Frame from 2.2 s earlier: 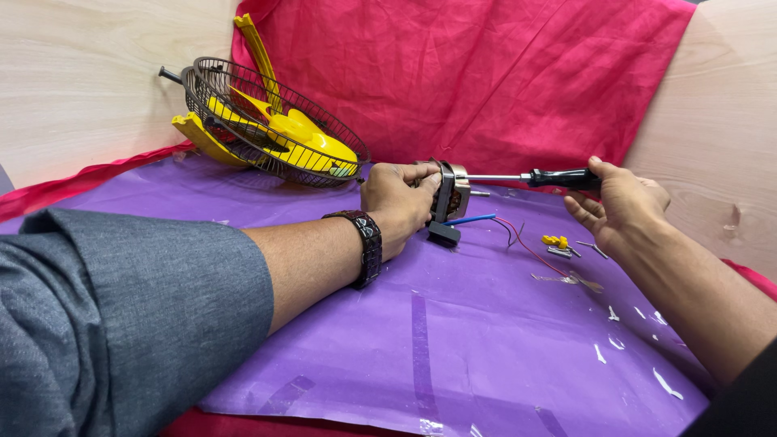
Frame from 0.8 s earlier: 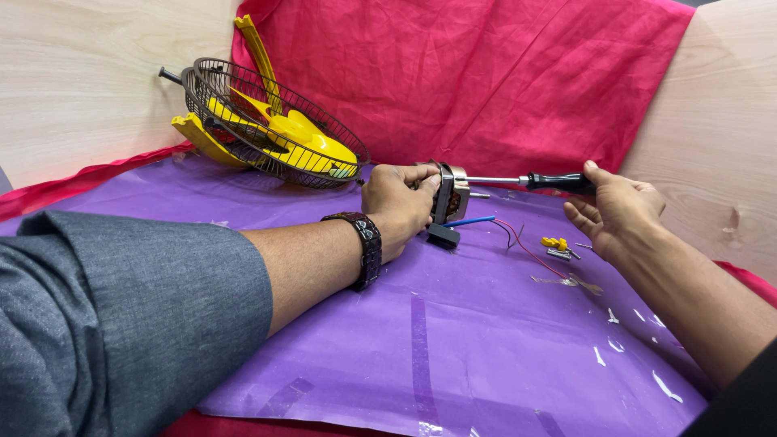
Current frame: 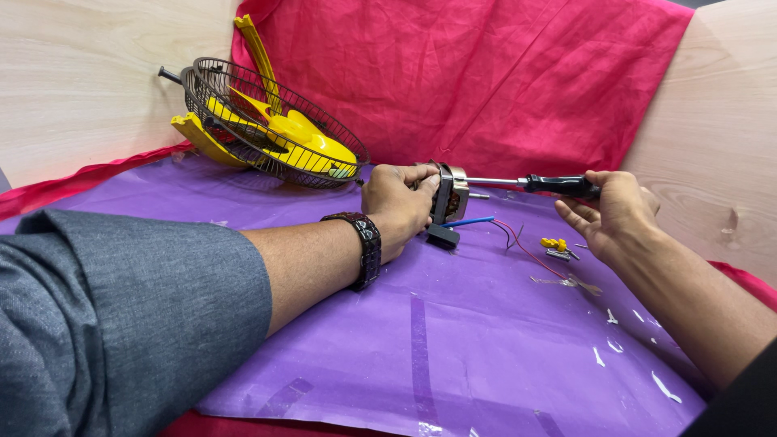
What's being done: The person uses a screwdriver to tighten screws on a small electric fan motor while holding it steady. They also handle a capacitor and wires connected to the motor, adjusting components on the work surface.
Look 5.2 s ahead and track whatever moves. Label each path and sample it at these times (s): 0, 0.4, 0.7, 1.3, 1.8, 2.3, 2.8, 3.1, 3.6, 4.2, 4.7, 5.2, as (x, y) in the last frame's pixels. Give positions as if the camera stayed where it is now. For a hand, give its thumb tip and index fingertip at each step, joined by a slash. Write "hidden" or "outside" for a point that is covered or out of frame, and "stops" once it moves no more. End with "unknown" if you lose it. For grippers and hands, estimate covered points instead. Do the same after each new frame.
right hand: (592, 171)/(592, 181) (590, 169)/(589, 180) (591, 170)/(589, 181) (583, 169)/(582, 182) (585, 175)/(587, 184) (587, 166)/(593, 185) (582, 174)/(579, 184) (581, 177)/(583, 185) (579, 177)/(585, 186) (577, 177)/(583, 186) stops

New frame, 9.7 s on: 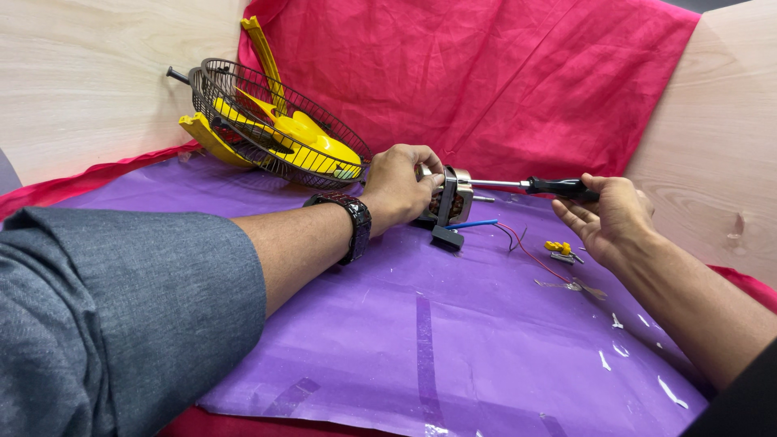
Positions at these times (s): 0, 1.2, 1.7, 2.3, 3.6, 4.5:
black-handled screwdriver: (534, 186) (532, 182) (532, 187) (544, 182) (621, 227) (632, 273)
left hand: (443, 179)/(438, 178) (441, 177)/(438, 177) (440, 178)/(438, 177) (443, 178)/(443, 174) (445, 216)/(424, 173) (444, 217)/(424, 174)
right hand: (589, 176)/(586, 184) (584, 171)/(584, 178) (581, 173)/(587, 188) (602, 165)/(604, 179) (605, 240)/(612, 227) (599, 260)/(603, 240)

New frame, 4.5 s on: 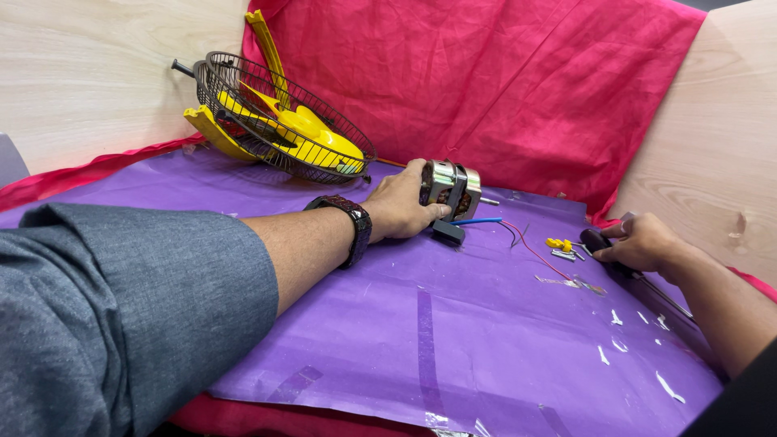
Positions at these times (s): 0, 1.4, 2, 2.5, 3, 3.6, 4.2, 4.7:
metal fan motor with attached capacitor and wires: (452, 191) (452, 190) (454, 191) (456, 172) (455, 181) (458, 180) (452, 192) (451, 199)
left hand: (446, 213)/(426, 170) (446, 214)/(429, 169) (422, 181)/(415, 189) (422, 153)/(416, 183) (422, 156)/(416, 192) (421, 155)/(416, 188) (417, 185)/(416, 197) (419, 193)/(417, 205)
right hand: (599, 258)/(604, 239) (511, 212)/(510, 195) (491, 203)/(486, 210) (500, 181)/(493, 188) (501, 179)/(498, 209) (504, 171)/(510, 207) (494, 186)/(495, 218) (493, 196)/(490, 224)

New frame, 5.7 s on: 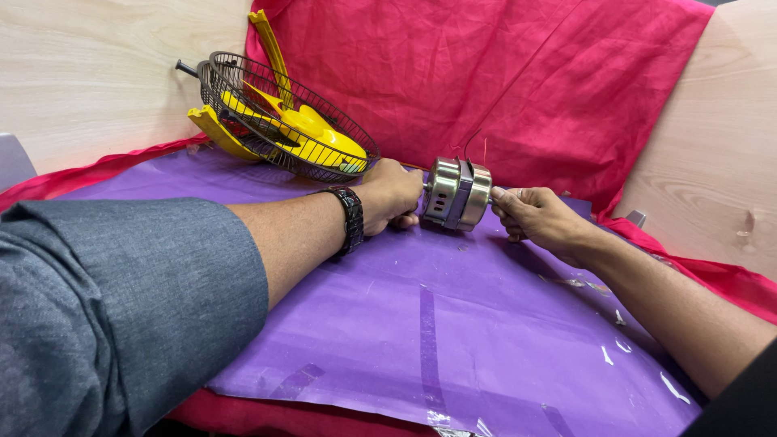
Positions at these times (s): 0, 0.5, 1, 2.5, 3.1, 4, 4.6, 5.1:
long silver screw: hidden hidden hidden hidden (530, 180) (501, 167) (481, 172) (464, 196)
right hand: (495, 187)/(508, 219) (493, 192)/(488, 221) (556, 180)/(557, 203) (564, 206)/(560, 201) (546, 171)/(540, 168) (518, 172)/(516, 166) (500, 173)/(496, 164) (482, 199)/(479, 189)

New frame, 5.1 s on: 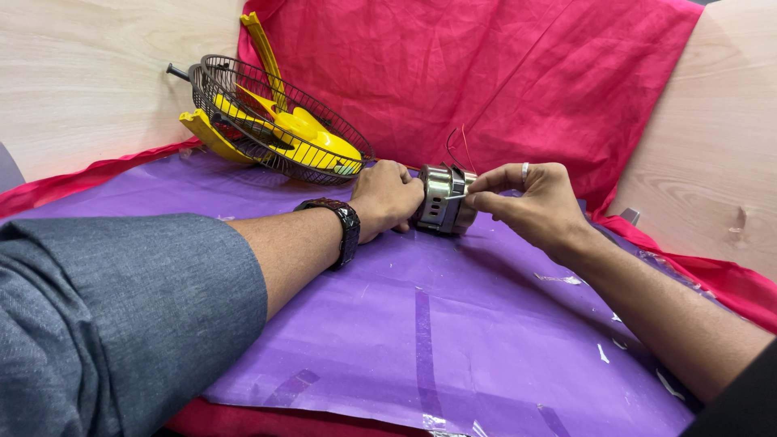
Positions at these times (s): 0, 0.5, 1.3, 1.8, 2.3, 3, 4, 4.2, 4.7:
long silver screw: (456, 197) (470, 180) (477, 185) (470, 189) (470, 181) hidden hidden hidden hidden
left hand: (414, 185)/(414, 199) (414, 185)/(413, 200) (413, 185)/(415, 201) (414, 185)/(415, 200) (415, 187)/(416, 198) (414, 185)/(412, 200) (415, 185)/(413, 199) (414, 185)/(413, 196) (406, 151)/(404, 161)
right hand: (475, 199)/(472, 190) (484, 183)/(482, 175) (487, 193)/(484, 181) (478, 195)/(479, 182) (480, 187)/(476, 178) (584, 243)/(580, 238) (569, 248)/(573, 248) (574, 222)/(572, 227) (517, 185)/(516, 182)

